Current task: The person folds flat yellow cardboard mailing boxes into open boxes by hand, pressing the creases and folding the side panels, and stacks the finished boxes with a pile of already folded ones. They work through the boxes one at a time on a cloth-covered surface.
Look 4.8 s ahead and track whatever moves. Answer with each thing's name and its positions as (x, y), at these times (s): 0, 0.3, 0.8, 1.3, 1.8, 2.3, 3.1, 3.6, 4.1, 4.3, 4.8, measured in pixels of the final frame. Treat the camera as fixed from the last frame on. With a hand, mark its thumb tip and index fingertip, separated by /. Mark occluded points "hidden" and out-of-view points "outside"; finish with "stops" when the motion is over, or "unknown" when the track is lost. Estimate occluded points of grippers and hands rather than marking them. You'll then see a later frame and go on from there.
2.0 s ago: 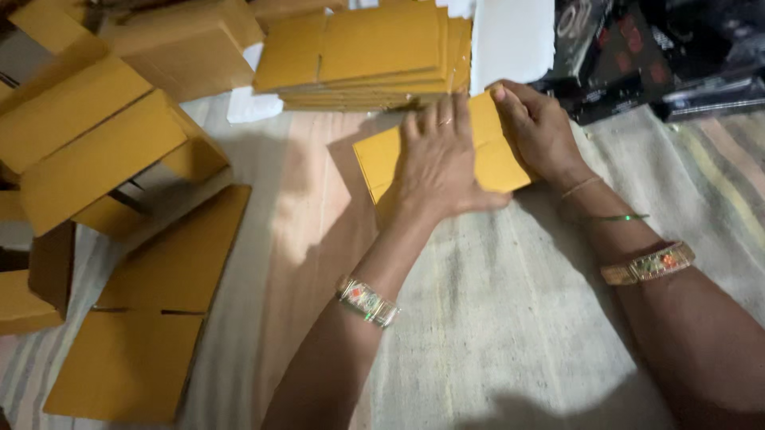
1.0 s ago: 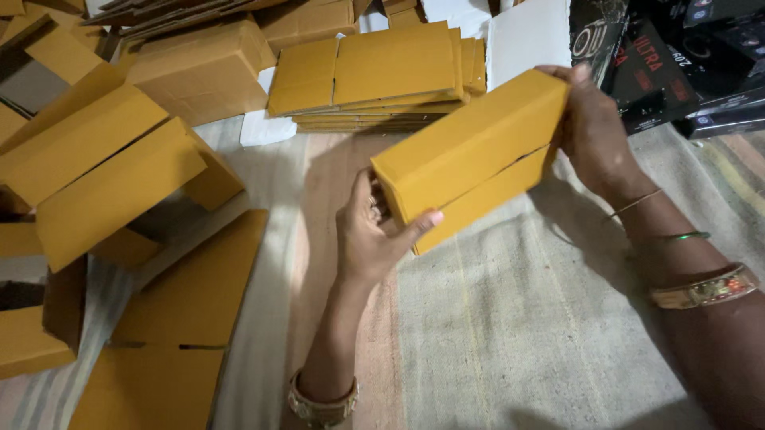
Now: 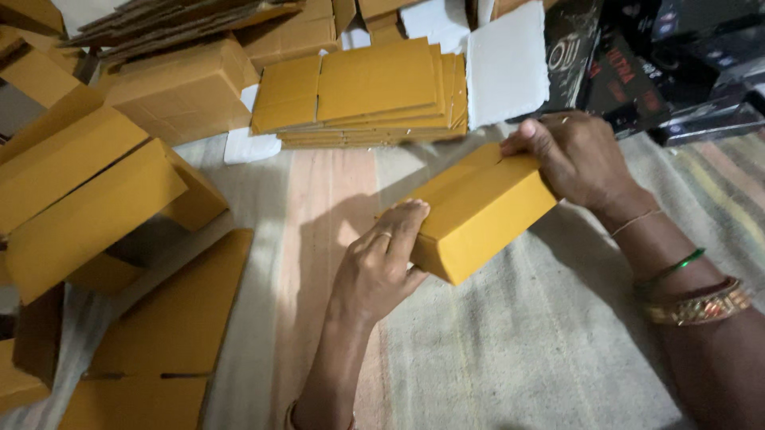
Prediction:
yellow cardboard box: (478, 213) (481, 207) (470, 212) (488, 203) (482, 212) (448, 200) (440, 194) (445, 181) (450, 188) (450, 191) (458, 185)
left hand: (428, 258)/(417, 204) (423, 263)/(407, 208) (424, 266)/(412, 209) (424, 264)/(411, 211) (417, 266)/(406, 209) (409, 239)/(362, 184) (526, 219)/(503, 105) (493, 228)/(445, 120) (412, 200)/(353, 164) (407, 211)/(394, 186) (403, 212)/(392, 184)
right hand: (524, 123)/(511, 146) (453, 187)/(461, 179) (485, 153)/(489, 170) (425, 221)/(419, 212) (544, 113)/(517, 149) (514, 129)/(494, 105) (516, 113)/(497, 110) (515, 104)/(494, 110) (518, 101)/(494, 113) (516, 101)/(492, 109) (397, 217)/(380, 168)

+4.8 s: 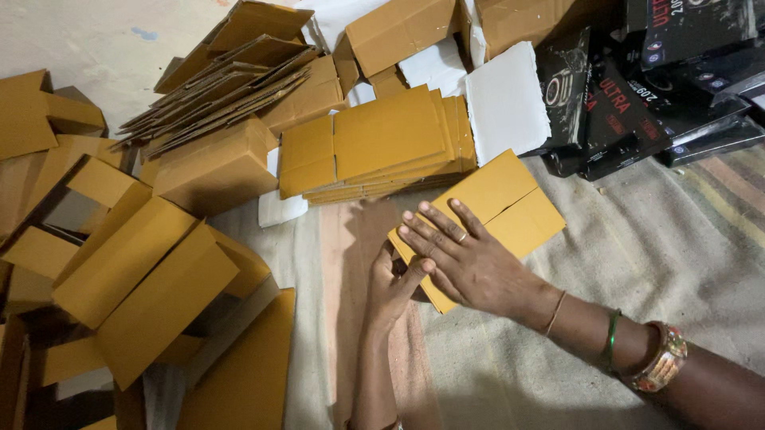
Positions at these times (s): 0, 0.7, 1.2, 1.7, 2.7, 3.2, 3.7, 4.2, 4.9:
yellow cardboard box: (478, 229) (470, 230) (462, 226) (455, 236) (461, 230) (458, 229) (468, 231) (477, 226) (473, 226)
left hand: (431, 260)/(416, 230) (430, 256)/(415, 236) (451, 259)/(375, 199) (549, 234)/(496, 139) (449, 248)/(383, 211) (416, 246)/(405, 229) (439, 251)/(421, 226) (437, 254)/(418, 228) (460, 254)/(378, 206)
right hand: (427, 267)/(404, 226) (512, 165)/(501, 138) (507, 160)/(489, 154) (507, 164)/(493, 147) (503, 160)/(489, 151) (505, 157)/(489, 149) (495, 167)/(491, 130) (452, 211)/(433, 176) (510, 154)/(489, 152)

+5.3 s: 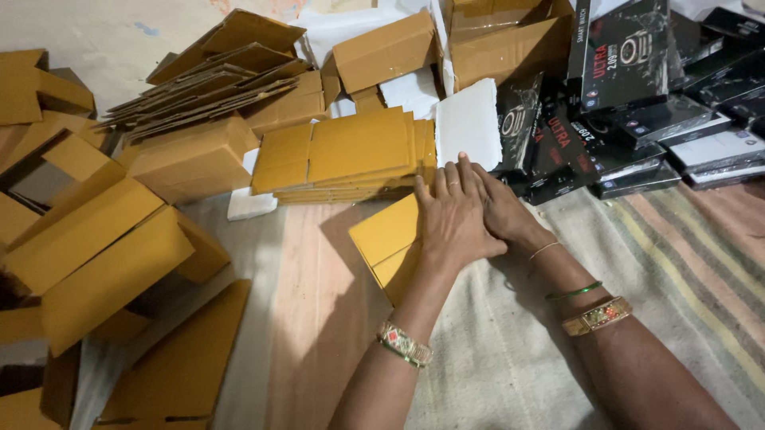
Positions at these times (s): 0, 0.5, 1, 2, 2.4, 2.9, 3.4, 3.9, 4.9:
yellow cardboard box: (331, 150) (331, 150) (331, 150) (331, 150) (331, 150) (342, 145) (361, 192) (382, 210) (425, 254)
left hand: (500, 250)/(459, 156) (472, 270)/(413, 179) (419, 264)/(349, 217) (270, 243)/(280, 224) (298, 181)/(292, 179) (270, 158)/(272, 172) (311, 265)/(301, 252) (318, 250)/(280, 244) (302, 247)/(323, 204)
right hand: (470, 176)/(466, 159) (463, 176)/(456, 174) (465, 174)/(455, 169) (477, 173)/(474, 170) (470, 184)/(471, 175) (469, 187)/(469, 178) (472, 178)/(469, 175) (462, 192)/(462, 182) (508, 132)/(487, 161)

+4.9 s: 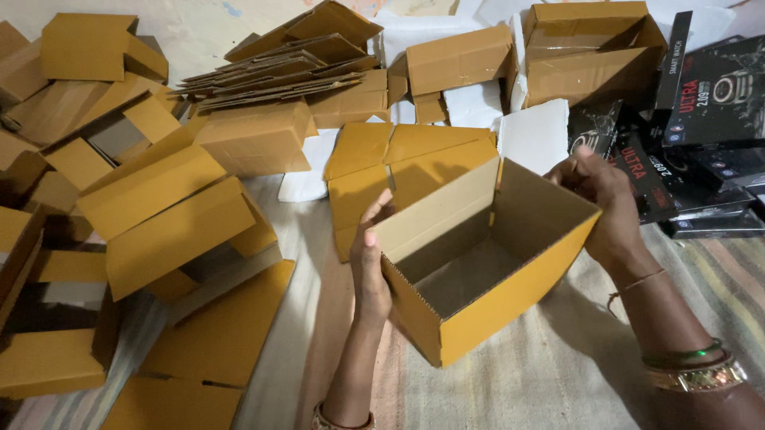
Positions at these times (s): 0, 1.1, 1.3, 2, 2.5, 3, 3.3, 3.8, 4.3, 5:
yellow cardboard box: (480, 263) (480, 266) (480, 268) (470, 264) (465, 265) (468, 269) (470, 273) stops
left hand: (367, 235)/(386, 196) (457, 264)/(417, 264) (455, 277)/(425, 280) (440, 286)/(410, 314) (402, 266)/(385, 223) (367, 241)/(364, 266) (421, 293)/(400, 244) (450, 276)/(420, 249) (468, 291)/(427, 244) (475, 289)/(415, 245)
right hand: (589, 151)/(558, 179) (580, 243)/(556, 248) (557, 231)/(546, 238) (524, 226)/(526, 207) (503, 242)/(510, 150) (499, 236)/(504, 159) (503, 234)/(510, 176) (507, 215)/(523, 215) (451, 262)/(439, 228) (528, 210)/(509, 179)

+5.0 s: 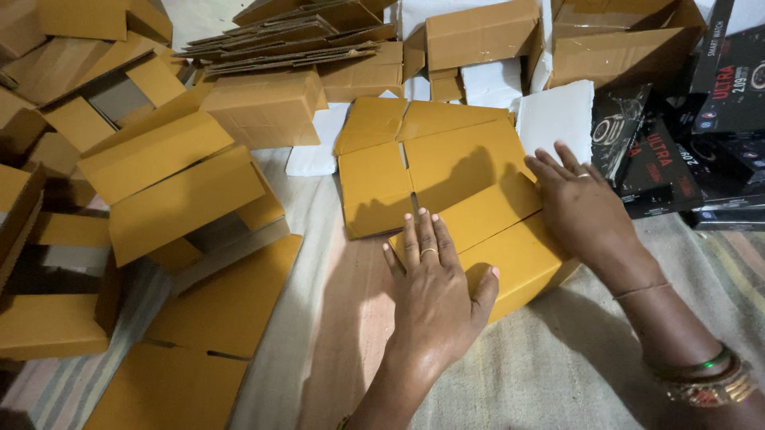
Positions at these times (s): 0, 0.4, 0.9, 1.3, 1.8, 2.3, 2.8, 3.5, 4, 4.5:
left hand: (491, 270)/(429, 223) (486, 274)/(438, 221) (486, 270)/(436, 221) (485, 271)/(432, 221) (481, 273)/(433, 223) (479, 270)/(434, 222) (548, 232)/(516, 184) (464, 232)/(422, 200) (460, 239)/(432, 200) (465, 238)/(432, 202)
right hand: (547, 192)/(530, 158) (468, 243)/(453, 205) (527, 198)/(513, 174) (550, 194)/(525, 154) (469, 238)/(455, 204) (539, 191)/(525, 169) (526, 191)/(518, 164) (528, 185)/(514, 168) (468, 243)/(455, 202) (504, 209)/(495, 177)

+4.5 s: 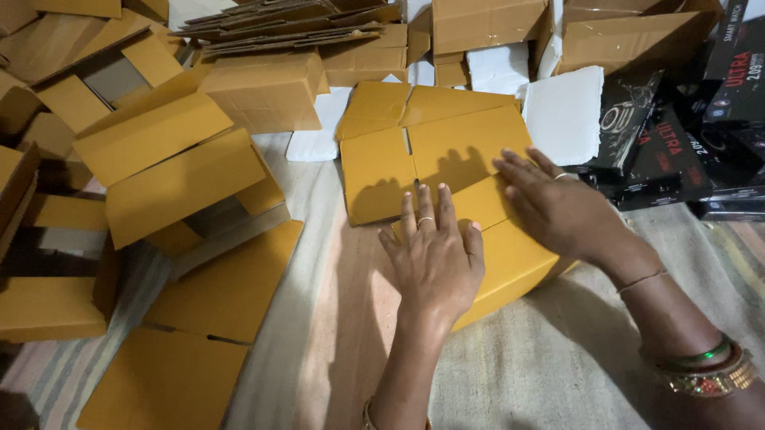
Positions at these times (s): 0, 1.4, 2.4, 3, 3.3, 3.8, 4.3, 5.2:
yellow cardboard box: (490, 251) (494, 244) (507, 172) (501, 235) (502, 231) (502, 233) (502, 233) (493, 246)
left hand: (470, 225)/(436, 187) (466, 217)/(396, 179) (479, 263)/(407, 188) (485, 299)/(469, 267) (483, 276)/(461, 294) (467, 259)/(433, 291) (460, 265)/(400, 191) (447, 257)/(438, 263)
right hand: (509, 196)/(501, 163) (530, 185)/(539, 157) (603, 167)/(568, 161) (587, 224)/(539, 211) (581, 214)/(551, 217) (568, 196)/(557, 203) (542, 217)/(542, 128) (534, 187)/(545, 187)

